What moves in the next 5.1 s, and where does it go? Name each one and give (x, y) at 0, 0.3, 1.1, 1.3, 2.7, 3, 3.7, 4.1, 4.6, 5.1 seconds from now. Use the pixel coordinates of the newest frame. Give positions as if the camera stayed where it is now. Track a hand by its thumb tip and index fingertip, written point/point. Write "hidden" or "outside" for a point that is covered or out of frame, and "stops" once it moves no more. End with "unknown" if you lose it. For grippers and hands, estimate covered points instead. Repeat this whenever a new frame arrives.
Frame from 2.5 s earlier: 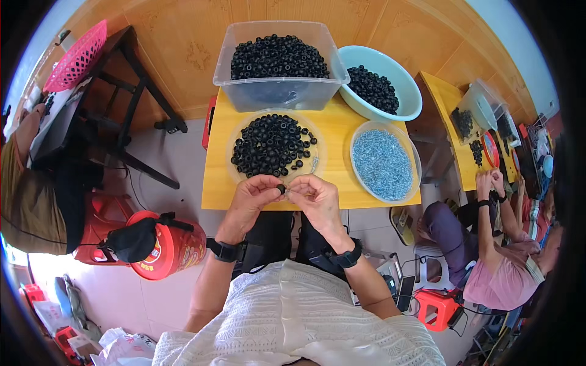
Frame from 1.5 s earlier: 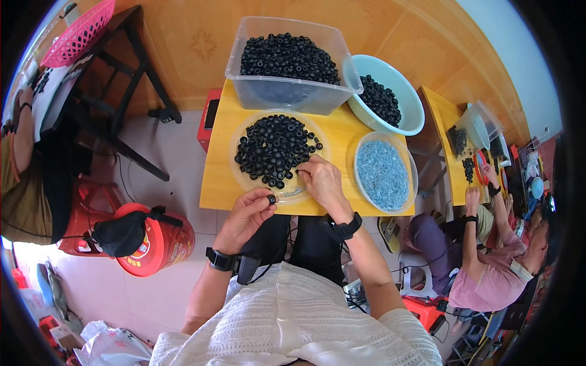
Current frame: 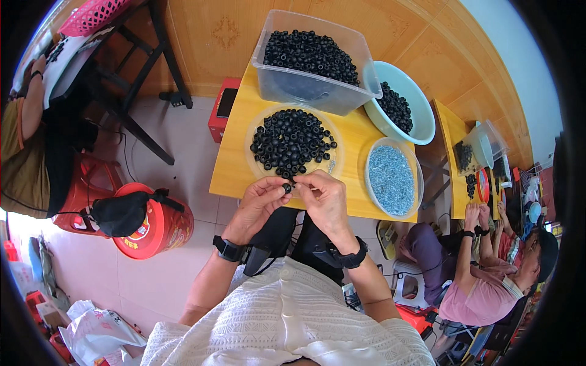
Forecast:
black round bead shell: (287, 188) (287, 188) (291, 186) (291, 183) (289, 177) (291, 178) (290, 194) (411, 123) hidden hidden
black round bead shell: hidden hidden hidden hidden hidden hidden hidden hidden (301, 171) (291, 192)
left hand: (281, 190)/(284, 181) (281, 191)/(285, 182) (290, 192)/(289, 184) (291, 189)/(290, 182) (287, 184)/(285, 176) (286, 182)/(285, 178) (287, 191)/(290, 192) (282, 192)/(285, 189) unknown
right hand: (301, 185)/(296, 181) (299, 188)/(294, 181) (298, 187)/(297, 185) (297, 186)/(296, 183) (297, 185)/(297, 180) (291, 189)/(298, 176) (295, 199)/(297, 192) (402, 121)/(410, 110) (304, 176)/(300, 166) (293, 199)/(293, 189)

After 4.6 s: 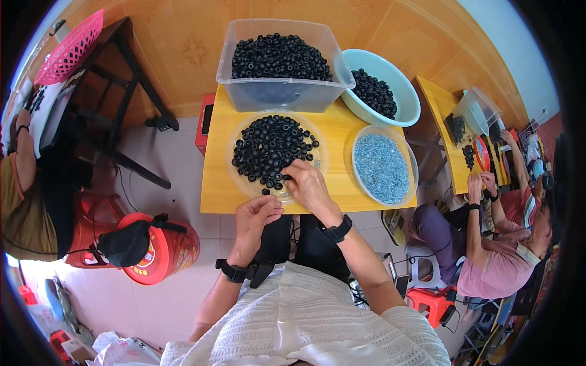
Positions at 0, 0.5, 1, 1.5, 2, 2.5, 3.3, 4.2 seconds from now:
black round bead shell: (287, 177) (279, 200) (262, 202) (261, 202) (262, 202) (262, 202) (271, 202) (257, 201)
right hand: (291, 181)/(285, 172) (281, 206)/(280, 197) (286, 185)/(281, 184) (289, 184)/(281, 179) (291, 183)/(282, 179) (289, 186)/(284, 182) (273, 206)/(275, 198) (284, 178)/(286, 173)

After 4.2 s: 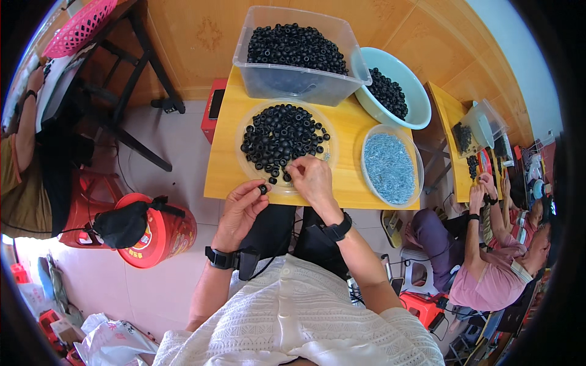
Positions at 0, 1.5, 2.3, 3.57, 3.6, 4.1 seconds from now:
black round bead shell: (263, 189) (273, 190) (276, 184) (278, 182) (275, 181) (245, 179)
left hand: (255, 191)/(261, 180) (268, 193)/(269, 183) (275, 190)/(274, 180) (272, 188)/(274, 179) (271, 187)/(273, 178) (240, 183)/(241, 172)
right hand: (292, 168)/(294, 164) (284, 189)/(277, 184) (285, 187)/(281, 180) (297, 175)/(290, 170) (300, 170)/(293, 166) (317, 202)/(313, 200)

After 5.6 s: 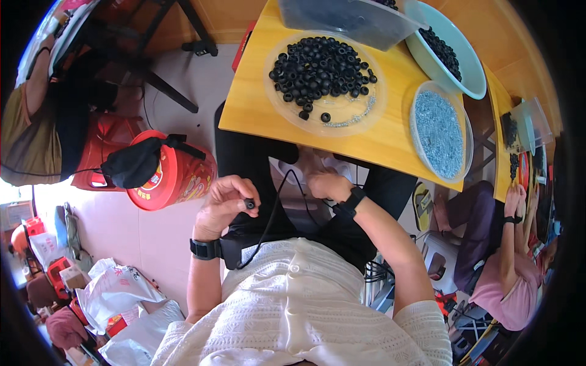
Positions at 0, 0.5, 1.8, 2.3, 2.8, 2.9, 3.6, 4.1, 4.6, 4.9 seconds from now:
black round bead shell: (249, 203) (223, 181) hidden hidden (229, 177) (233, 178) (264, 225) (302, 224) (318, 206) (333, 194)
left hand: (245, 204)/(247, 197) (218, 180)/(220, 177) (199, 216)/(202, 218) (200, 213)/(204, 217) (225, 178)/(227, 173) (227, 178)/(229, 173) (251, 229)/(260, 210) (292, 220)/(301, 202) (311, 209)/(316, 194) (327, 203)/(328, 190)
right hand: (315, 186)/(311, 184) (309, 174)/(306, 173) (251, 222)/(252, 222) (260, 228)/(263, 229) (300, 182)/(302, 184) (298, 189)/(298, 188) (323, 202)/(312, 191) (321, 232)/(312, 221) (333, 209)/(326, 200) (346, 191)/(341, 182)

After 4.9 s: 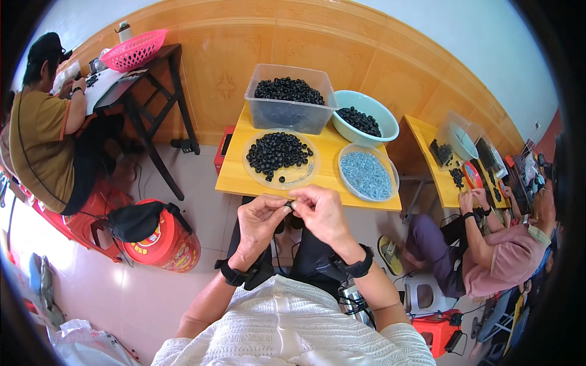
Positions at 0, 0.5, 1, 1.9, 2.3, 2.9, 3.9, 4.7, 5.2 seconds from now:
black round bead shell: (289, 204) (299, 195) (315, 199) hidden hidden hidden hidden hidden hidden
black round bead shell: (282, 179) (282, 179) (282, 179) (282, 179) (283, 173) hidden (270, 186) stops
left hand: (287, 209)/(286, 201) (296, 200)/(294, 194) (309, 196)/(316, 203) (269, 180)/(277, 184) (282, 183)/(286, 181) (287, 180)/(290, 177) (266, 185)/(269, 183) stops
right hand: (297, 202)/(293, 197) (307, 204)/(308, 190) (316, 204)/(321, 195) (340, 140)/(340, 135) (309, 169)/(307, 161) (291, 185)/(291, 172) (301, 174)/(302, 173) (276, 178)/(275, 176) (275, 185)/(273, 176)

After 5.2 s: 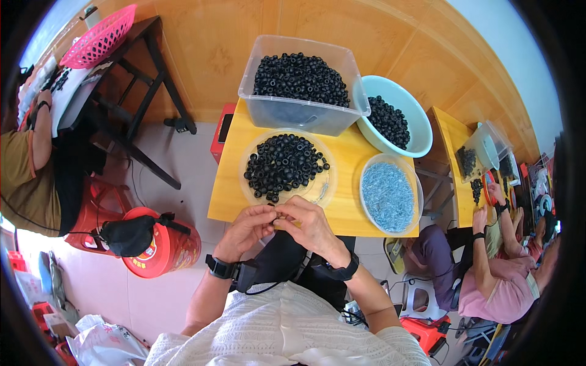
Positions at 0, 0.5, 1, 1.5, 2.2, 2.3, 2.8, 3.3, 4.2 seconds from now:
small black plastic plunger: hidden hidden hidden hidden hidden hidden (307, 197) (300, 208) (289, 216)
left hand: (272, 212)/(276, 211) (260, 205)/(268, 201) (269, 210)/(275, 204) (277, 221)/(281, 212) (269, 219)/(273, 210) (268, 217)/(271, 210) (266, 213)/(270, 206) (273, 216)/(278, 204) (280, 223)/(283, 211)
right hand: (279, 220)/(277, 210) (292, 212)/(291, 205) (294, 214)/(291, 208) (288, 223)/(289, 218) (315, 177)/(314, 174) (314, 177)/(313, 174) (312, 197)/(306, 190) (306, 208)/(299, 204) (295, 218)/(291, 211)

